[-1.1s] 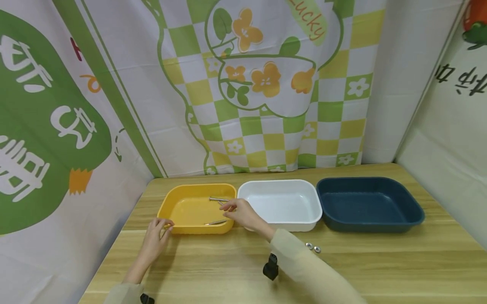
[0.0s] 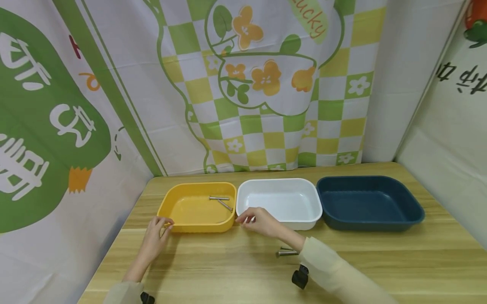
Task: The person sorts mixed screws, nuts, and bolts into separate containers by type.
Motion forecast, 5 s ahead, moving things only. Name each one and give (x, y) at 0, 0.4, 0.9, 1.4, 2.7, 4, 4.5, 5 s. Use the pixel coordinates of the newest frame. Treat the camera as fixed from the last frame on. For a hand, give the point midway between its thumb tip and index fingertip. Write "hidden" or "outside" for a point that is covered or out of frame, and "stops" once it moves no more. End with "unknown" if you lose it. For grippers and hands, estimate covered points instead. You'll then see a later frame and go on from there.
long silver bolt: (287, 253) (287, 253) (287, 253) (287, 253) (286, 252) (285, 253) (282, 251) (272, 246)
right hand: (244, 222) (254, 229) (269, 236) (279, 243) (292, 250) (290, 251) (287, 249) (279, 244)

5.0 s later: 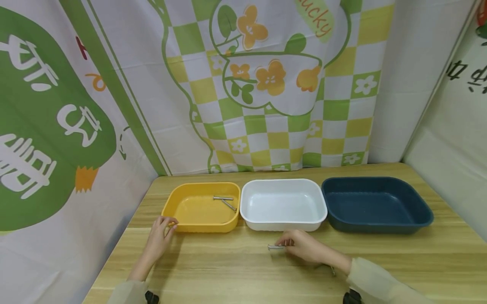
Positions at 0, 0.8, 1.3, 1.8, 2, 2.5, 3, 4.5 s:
long silver bolt: (276, 247) (256, 236) (244, 227) (233, 220) (230, 218) (223, 214) stops
left hand: (182, 224) (181, 224) (181, 224) (181, 224) (181, 224) (182, 224) (181, 224) (212, 214)
right hand: (283, 245) (262, 236) (251, 227) (239, 219) (237, 217) (230, 213) (225, 211) (284, 231)

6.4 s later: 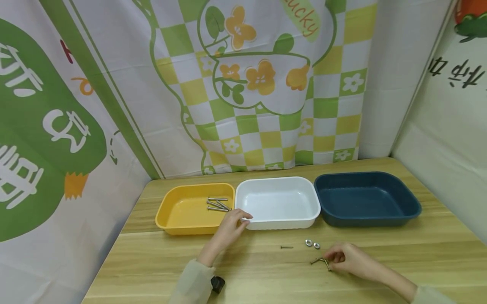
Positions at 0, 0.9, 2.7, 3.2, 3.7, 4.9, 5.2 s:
short brass screw: (328, 267) (326, 263) (311, 245) (303, 219) (300, 209) stops
right hand: (328, 261) (326, 261) (315, 242) (307, 217) (304, 208) (310, 233) (313, 241)

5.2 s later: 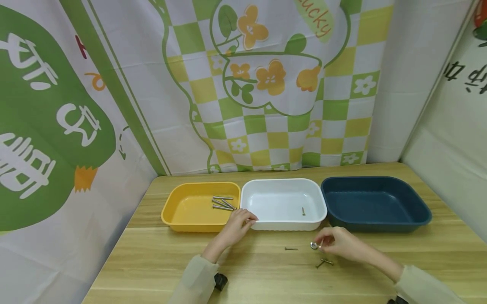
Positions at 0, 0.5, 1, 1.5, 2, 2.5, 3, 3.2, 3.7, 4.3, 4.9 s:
brass screw: (320, 264) (320, 264) (320, 264) (321, 264) (319, 263) (318, 262) (314, 254) (311, 251) (305, 238) (301, 223) (298, 212)
right hand: (320, 244) (321, 255) (320, 260) (320, 262) (320, 262) (318, 261) (316, 252) (313, 248) (308, 236) (303, 222) (301, 211)

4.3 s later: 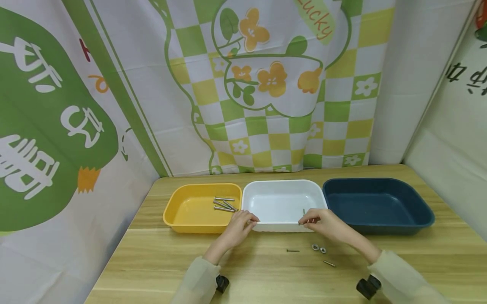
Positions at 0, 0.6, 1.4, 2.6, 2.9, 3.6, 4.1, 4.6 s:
brass screw: (302, 225) (299, 213) (298, 217) stops
right hand: (305, 223) (302, 212) (306, 213) (321, 243) (325, 250) (327, 260) stops

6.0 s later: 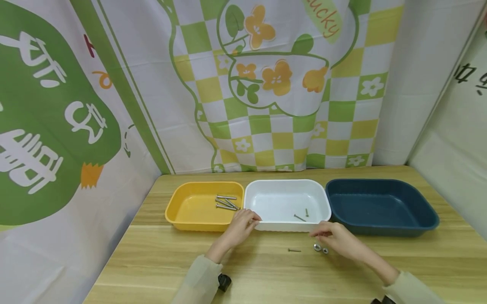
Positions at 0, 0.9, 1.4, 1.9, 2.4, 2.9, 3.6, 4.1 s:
brass screw: (312, 235) (302, 218) (298, 212) (295, 207) (297, 210) (297, 220) stops
right hand: (316, 235) (306, 217) (301, 211) (298, 206) (298, 207) (300, 213) (303, 227) (302, 238)

